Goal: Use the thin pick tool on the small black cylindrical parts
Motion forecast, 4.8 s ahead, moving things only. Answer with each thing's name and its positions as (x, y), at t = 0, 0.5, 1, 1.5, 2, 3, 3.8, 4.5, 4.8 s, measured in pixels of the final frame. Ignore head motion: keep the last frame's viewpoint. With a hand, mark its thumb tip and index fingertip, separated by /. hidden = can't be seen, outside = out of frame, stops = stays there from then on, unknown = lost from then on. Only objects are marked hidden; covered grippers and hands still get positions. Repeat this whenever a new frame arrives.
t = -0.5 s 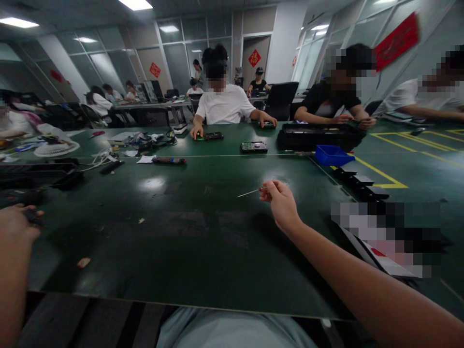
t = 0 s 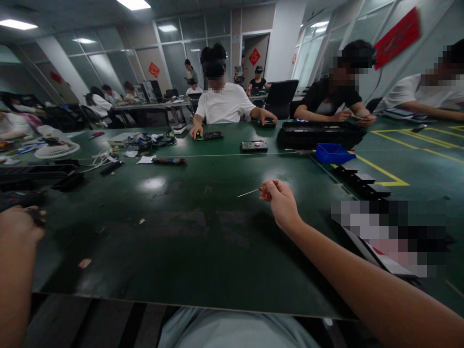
thin metal pick tool: (257, 190) (256, 190) (255, 192) (252, 199) (251, 191) (246, 195) (248, 197) (254, 195) (253, 192)
small black cylindrical part: hidden hidden (183, 179) (226, 203) (226, 197) (223, 195) (226, 198) stops
right hand: (265, 180)/(262, 185) (265, 180)/(262, 185) (262, 182)/(258, 187) (257, 185)/(255, 192) (256, 185)/(254, 187) (248, 194)/(250, 198) (253, 190)/(249, 193) (262, 181)/(261, 188) (258, 184)/(256, 188)

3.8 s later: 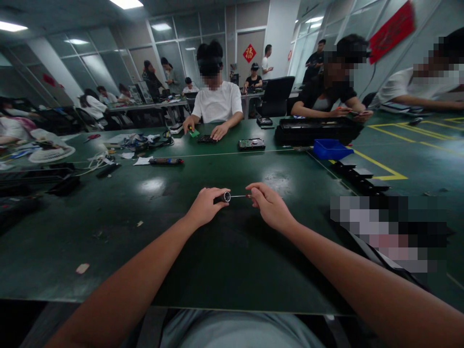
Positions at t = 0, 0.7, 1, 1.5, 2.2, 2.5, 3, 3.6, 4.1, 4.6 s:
thin metal pick tool: (246, 196) (252, 194) (251, 191) (249, 193) (248, 191) (251, 194) (250, 191) (247, 194) (251, 190) (255, 184)
left hand: (227, 203)/(231, 191) (227, 204)/(232, 192) (230, 204)/(234, 193) (230, 204)/(233, 193) (229, 201)/(232, 189) (227, 201)/(232, 190) (228, 203)/(233, 191) (226, 203)/(232, 193) (225, 197)/(225, 188) (240, 205)/(238, 202)
right hand: (251, 189)/(247, 191) (259, 179)/(259, 186) (256, 182)/(254, 187) (255, 183)/(251, 190) (255, 184)/(253, 186) (260, 180)/(258, 188) (257, 182)/(253, 187) (251, 188)/(249, 193) (257, 184)/(255, 188) (265, 180)/(261, 182)

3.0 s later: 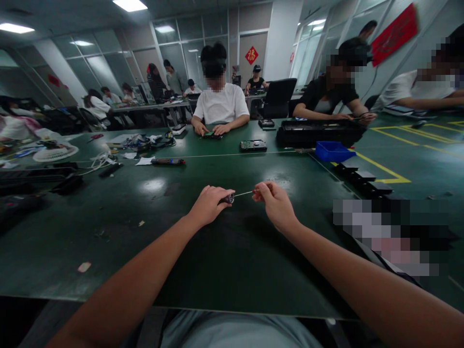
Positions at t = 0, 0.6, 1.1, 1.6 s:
small black cylindrical part: (228, 199) (226, 200) (222, 192) (233, 203)
left hand: (230, 204)/(235, 193) (228, 204)/(233, 195) (226, 198)/(227, 189) (242, 206)/(240, 203)

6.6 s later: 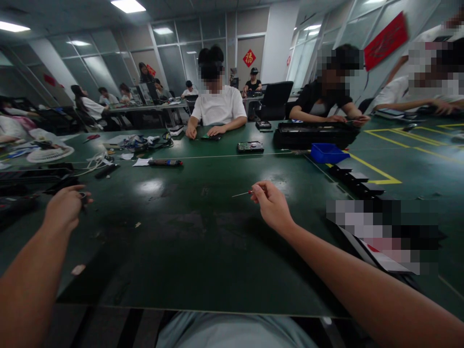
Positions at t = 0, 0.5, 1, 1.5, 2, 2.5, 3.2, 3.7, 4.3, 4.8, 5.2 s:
small black cylindrical part: (83, 197) (193, 192) (221, 202) (223, 199) (223, 197) (223, 198) (224, 199) stops
left hand: (86, 196)/(87, 191) (195, 192)/(204, 185) (224, 206)/(226, 189) (225, 204)/(230, 193) (226, 203)/(230, 191) (225, 203)/(230, 192) (226, 205)/(230, 193) stops
right hand: (255, 186)/(252, 191) (252, 186)/(250, 193) (249, 190)/(246, 193) (257, 184)/(253, 185) (253, 186)/(251, 188) (248, 188)/(255, 202) (248, 191)/(245, 196) (250, 189)/(247, 198) (251, 191)/(248, 189) (259, 182)/(257, 190) (256, 183)/(253, 187)

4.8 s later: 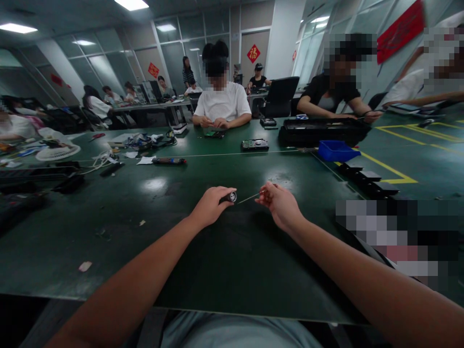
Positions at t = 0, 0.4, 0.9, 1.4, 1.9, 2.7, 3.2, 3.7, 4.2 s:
small black cylindrical part: (230, 197) (230, 200) (231, 201) (230, 201) (230, 202) (224, 190) (234, 205) (229, 204) (192, 185)
left hand: (232, 203)/(238, 190) (232, 206)/(237, 194) (233, 206)/(238, 194) (232, 206)/(237, 195) (232, 207)/(237, 195) (227, 196)/(229, 182) (236, 207)/(239, 205) (236, 208)/(236, 204) (193, 175)/(196, 171)
right hand: (265, 181)/(263, 189) (262, 182)/(259, 186) (257, 187)/(255, 191) (259, 186)/(257, 190) (258, 188)/(254, 191) (260, 186)/(258, 188) stops

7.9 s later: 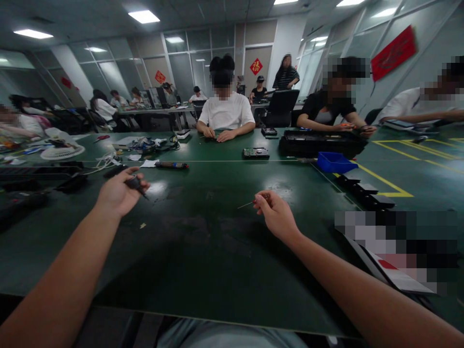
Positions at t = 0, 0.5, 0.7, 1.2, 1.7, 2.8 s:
small black cylindrical part: (135, 184) (210, 192) (229, 198) (233, 206) (231, 204) (228, 202)
left hand: (137, 179)/(139, 169) (212, 185)/(216, 173) (228, 198)/(233, 183) (233, 211)/(240, 203) (233, 209)/(239, 198) (231, 208)/(236, 195)

